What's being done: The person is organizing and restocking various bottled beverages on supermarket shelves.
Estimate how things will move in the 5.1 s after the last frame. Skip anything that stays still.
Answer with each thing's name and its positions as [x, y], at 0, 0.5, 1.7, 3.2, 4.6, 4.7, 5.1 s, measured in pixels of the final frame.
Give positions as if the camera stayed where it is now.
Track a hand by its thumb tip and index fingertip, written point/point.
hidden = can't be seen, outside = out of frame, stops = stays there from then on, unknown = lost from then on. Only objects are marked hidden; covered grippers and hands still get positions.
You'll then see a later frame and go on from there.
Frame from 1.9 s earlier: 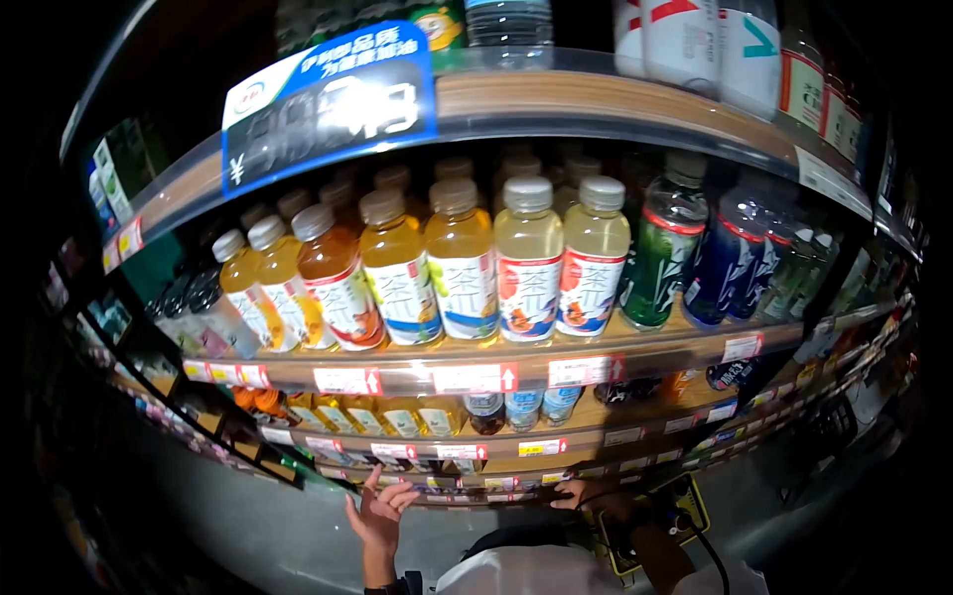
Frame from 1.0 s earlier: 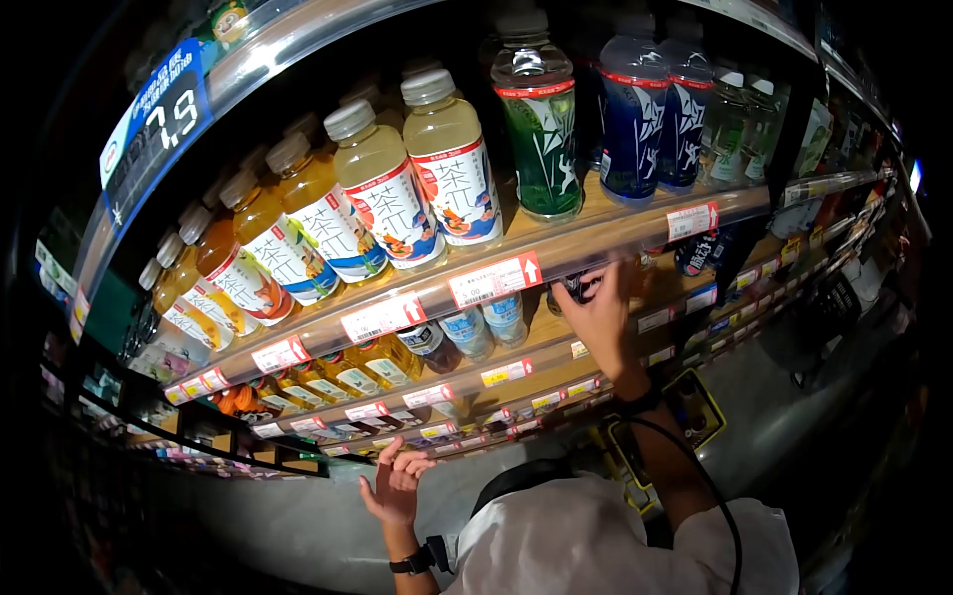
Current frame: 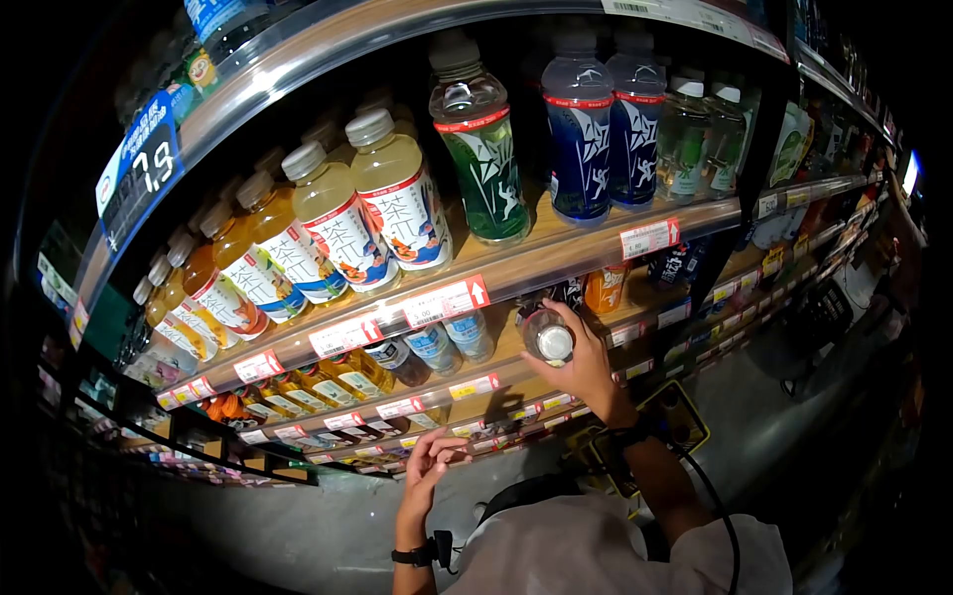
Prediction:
purple sports drink bottle: [548, 336] [545, 403] [538, 377] [527, 309] stops
orange sports drink bottle: [605, 287] [605, 287] [605, 287] [607, 290] [572, 384] [566, 386] [576, 391]
left hand: [447, 461]/[445, 425] [561, 439]/[529, 392] [554, 359]/[534, 320] [546, 312]/[515, 300] [580, 389]/[572, 371] [572, 395]/[567, 378] [580, 416]/[571, 385]
right hand: [528, 353]/[551, 298] [554, 407]/[550, 363] [561, 392]/[562, 342] [592, 297]/[620, 271] [590, 413]/[595, 375] [584, 417]/[588, 379] [580, 424]/[577, 389]

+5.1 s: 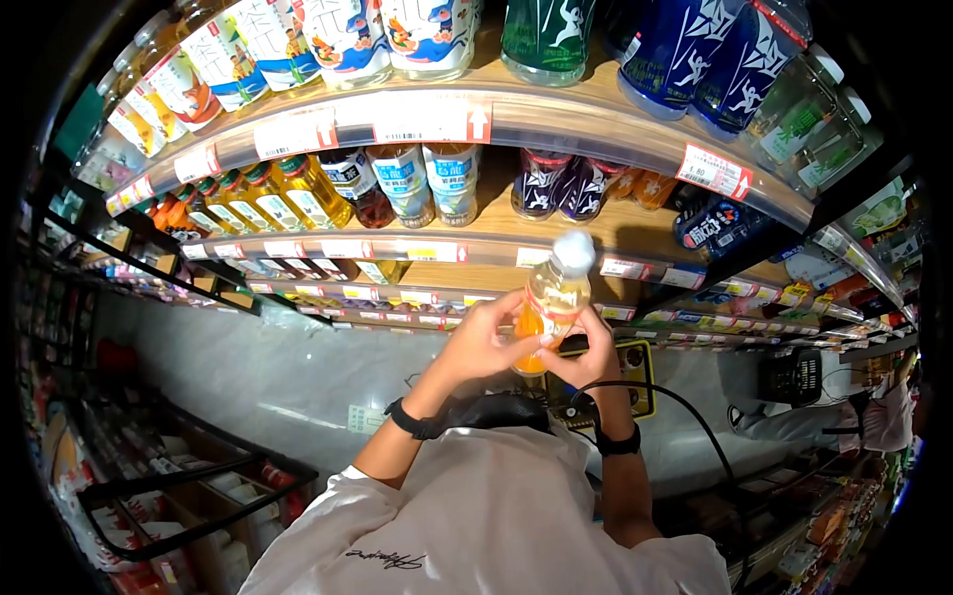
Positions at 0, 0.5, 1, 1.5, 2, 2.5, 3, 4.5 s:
orange sports drink bottle: [551, 305] [661, 258] [638, 214] [627, 214] stops
left hand: [543, 335]/[548, 295] [505, 329]/[496, 267] [375, 309]/[363, 279] [407, 293]/[402, 271] [443, 333]/[442, 322] [397, 345]/[397, 335] [321, 330]/[324, 320] [214, 291]/[207, 221]
right hand: [539, 344]/[553, 302] [642, 255]/[678, 226] [633, 214]/[658, 198] [620, 221]/[650, 205] [617, 222]/[647, 205] [632, 249]/[641, 235] unknown

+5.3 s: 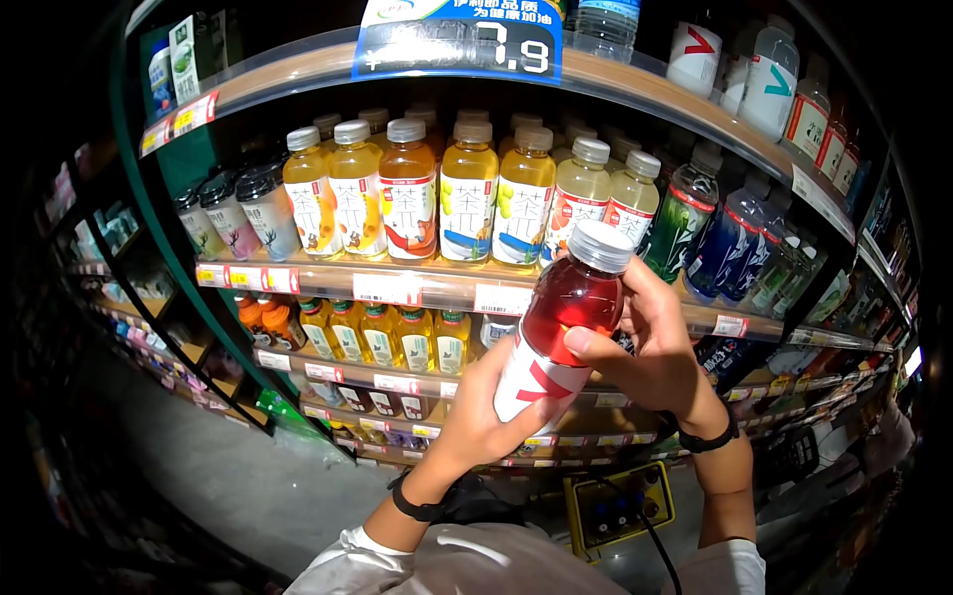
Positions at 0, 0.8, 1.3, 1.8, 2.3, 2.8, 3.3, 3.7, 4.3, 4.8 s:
dark red drink bottle with red V label: [563, 330] [621, 261] [772, 23] [725, 30] [715, 33] [713, 34] [712, 49] [716, 39] [717, 3] [717, 3]
clear water bottle with blue label and cap: [606, 21] [606, 21] [606, 21] [606, 21] [606, 21] [606, 21] [606, 21] [606, 21] outside outside
left hand: [553, 403]/[547, 337] [591, 345]/[553, 243] [517, 78]/outside [512, 77]/outside [522, 81]/[486, 0] [520, 83]/[470, 1] outside [495, 3]/outside [494, 3]/outside [495, 3]/outside
right hand: [566, 337]/[564, 256] [593, 321]/[627, 210] [730, 9]/[781, 3] [695, 16]/outside [699, 7]/[746, 15] [711, 4]/[724, 15] [691, 25]/[742, 27] [696, 28]/[749, 26] outside outside

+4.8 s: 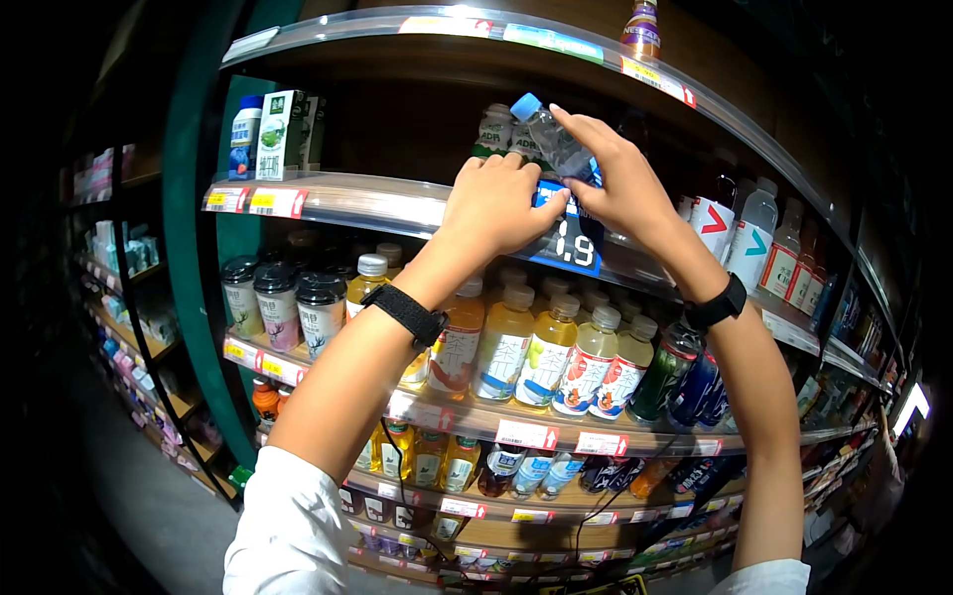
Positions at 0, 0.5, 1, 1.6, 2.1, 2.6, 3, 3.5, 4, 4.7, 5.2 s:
clear water bottle with blue label and cap: [566, 147] [588, 225] [670, 282] [734, 196] [639, 175] [644, 173] [645, 170] [645, 170] [639, 176] [627, 219] [627, 219]
left hand: [562, 194]/[528, 174] [562, 219]/[561, 145] [651, 375]/[664, 302] [602, 216]/[586, 165] [600, 218]/[573, 185] [598, 218]/[568, 184] [597, 218]/[566, 186] [597, 218]/[569, 184] [598, 219]/[564, 191] [603, 225]/[572, 192] [600, 241]/[591, 186]
right hand: [576, 174]/[555, 105] [590, 271]/[587, 243] [710, 253]/[707, 161] [678, 218]/[725, 164] [624, 215]/[636, 151] [615, 167]/[637, 167] [621, 155]/[630, 171] [613, 178]/[648, 183] [607, 187]/[610, 199] [660, 212]/[685, 212] [657, 383]/[692, 362]

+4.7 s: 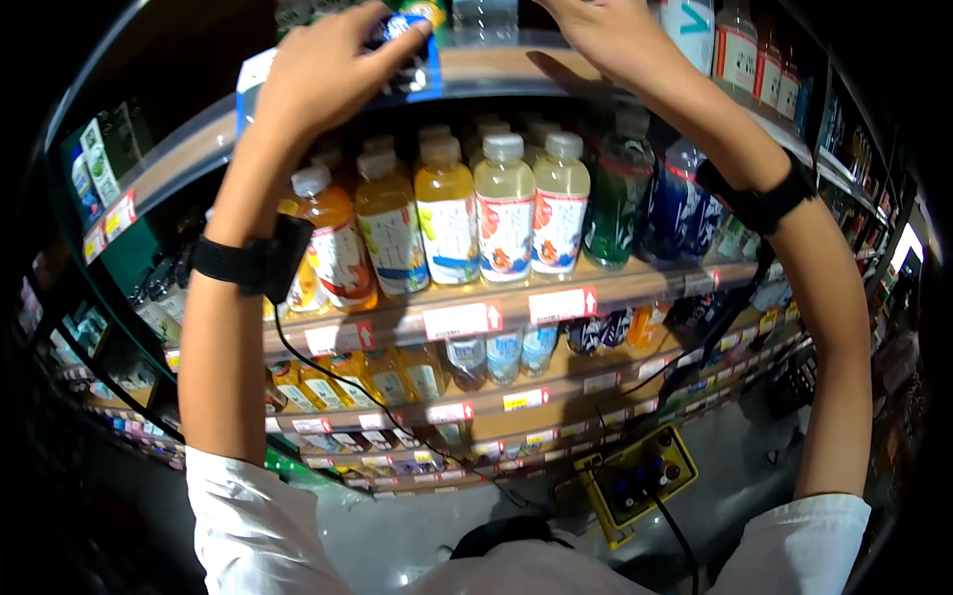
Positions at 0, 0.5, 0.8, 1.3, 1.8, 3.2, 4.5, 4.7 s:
left hand: [425, 33]/[388, 20] [430, 52]/outside [470, 159]/[429, 88] [502, 545]/[492, 533] [507, 580]/[501, 563] [748, 568]/[746, 564] [863, 499]/[861, 504] [868, 497]/[865, 505]
right hand: outside [609, 216]/[651, 181] [611, 250]/[652, 207] [667, 488]/[668, 484] outside outside [720, 566]/[715, 563] [733, 589]/[728, 590]

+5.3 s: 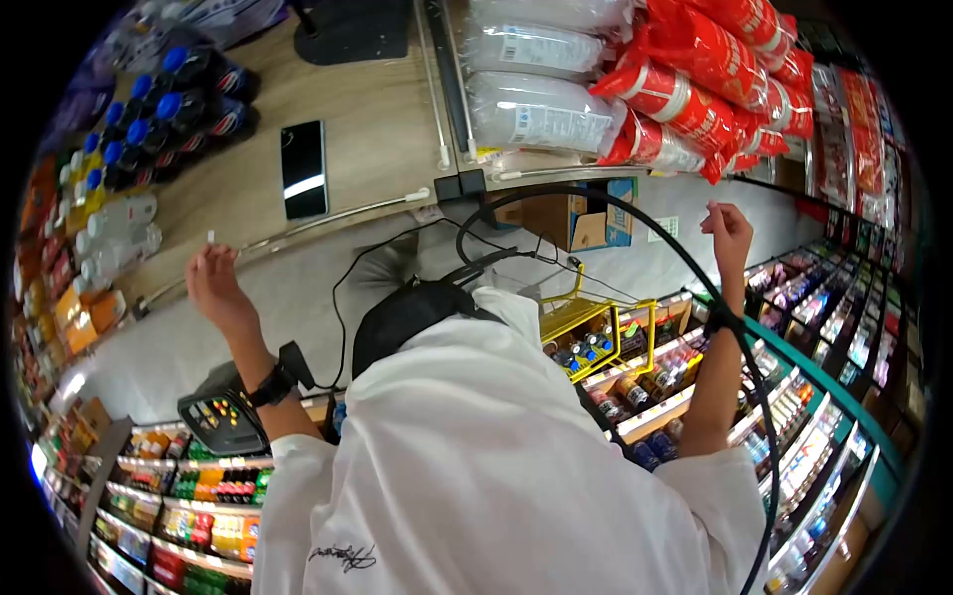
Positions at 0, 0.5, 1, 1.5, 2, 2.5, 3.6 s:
left hand: [199, 256]/[205, 242] [222, 259]/[229, 248] [376, 230]/[378, 221] [390, 232]/[389, 226] [295, 310]/[296, 301] [223, 415]/[223, 406] [223, 484]/[227, 479]
right hand: [711, 200]/[707, 204] [725, 157]/[732, 175] [783, 144]/[763, 142] [799, 203]/[775, 183] [523, 205]/[526, 227] [291, 309]/[301, 308] [168, 417]/[167, 405]

